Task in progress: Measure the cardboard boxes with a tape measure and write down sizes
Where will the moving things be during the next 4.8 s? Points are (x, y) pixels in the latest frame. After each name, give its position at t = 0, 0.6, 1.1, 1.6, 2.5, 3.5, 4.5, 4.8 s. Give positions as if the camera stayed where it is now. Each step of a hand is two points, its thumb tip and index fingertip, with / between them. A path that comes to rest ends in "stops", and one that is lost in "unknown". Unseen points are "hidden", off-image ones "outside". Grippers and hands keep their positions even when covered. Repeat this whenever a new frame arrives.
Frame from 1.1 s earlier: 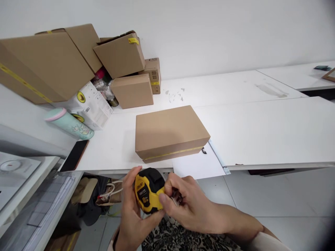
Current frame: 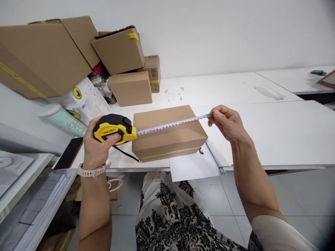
yellow and black tape measure: (114, 130) (108, 126) (101, 130) (100, 129) (110, 126) (103, 129) (111, 172) (106, 173)
left hand: (124, 136)/(107, 119) (112, 130)/(102, 116) (107, 133)/(94, 118) (108, 133)/(90, 121) (115, 130)/(101, 116) (107, 132)/(94, 120) (109, 182)/(102, 160) (109, 181)/(101, 164)
right hand: (211, 112)/(209, 117) (202, 119)/(201, 120) (200, 120)/(193, 118) (197, 121)/(191, 118) (193, 123)/(188, 120) (191, 124)/(186, 121) unknown

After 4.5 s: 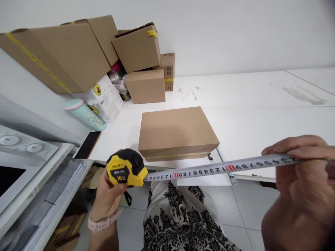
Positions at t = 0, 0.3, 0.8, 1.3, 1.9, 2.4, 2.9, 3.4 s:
yellow and black tape measure: (126, 169) (123, 170) (104, 163) (145, 192) (167, 187) (197, 208) (208, 194) (210, 181)
left hand: (125, 179)/(118, 156) (124, 177)/(117, 159) (126, 166)/(100, 156) (162, 186)/(127, 189) (184, 198)/(150, 173) outside/(186, 184) (237, 238)/(197, 166) (232, 211)/(198, 155)

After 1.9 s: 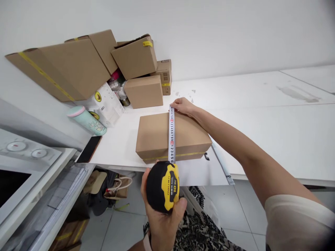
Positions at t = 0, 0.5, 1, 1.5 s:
yellow and black tape measure: (163, 186) (190, 205) (200, 191) (202, 178)
left hand: (177, 195)/(145, 172) outside/(177, 180) (223, 228)/(187, 163) (221, 205)/(188, 153)

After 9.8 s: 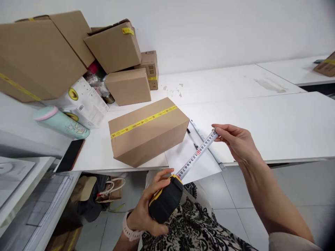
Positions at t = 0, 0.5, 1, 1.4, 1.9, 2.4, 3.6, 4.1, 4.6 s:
yellow and black tape measure: (166, 199) (169, 191) (123, 152) (112, 120) (71, 133) (66, 117) (119, 109) stops
cardboard box with yellow tape stripe: (148, 132) (148, 132) (145, 123) (123, 109) (121, 106) (123, 104) (134, 114) (128, 113) (128, 113)
pen with black cap: (193, 140) (193, 140) (193, 140) (193, 140) (193, 140) (193, 140) (193, 140) (190, 135) (194, 120)
left hand: (168, 247)/(170, 183) (175, 223)/(173, 173) (110, 159)/(118, 143) (99, 114)/(113, 112) (57, 135)/(77, 123) (43, 114)/(68, 103) (128, 119)/(125, 106) (165, 155)/(168, 138) (193, 167)/(194, 146)
right hand: (214, 128)/(214, 127) (196, 143)/(194, 141) (175, 131)/(172, 108) (151, 110)/(154, 106) (144, 109)/(146, 103) (143, 98)/(146, 93) (147, 98)/(150, 101) (187, 127)/(193, 128) (194, 123)/(188, 123)

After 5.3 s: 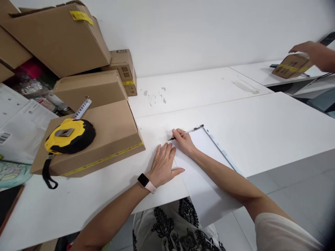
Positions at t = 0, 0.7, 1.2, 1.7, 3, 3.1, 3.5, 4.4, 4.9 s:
left hand: (184, 170)/(175, 148) (180, 164)/(173, 148) stops
right hand: (172, 130)/(174, 137) (170, 134)/(173, 135) (169, 137)/(174, 139) unknown

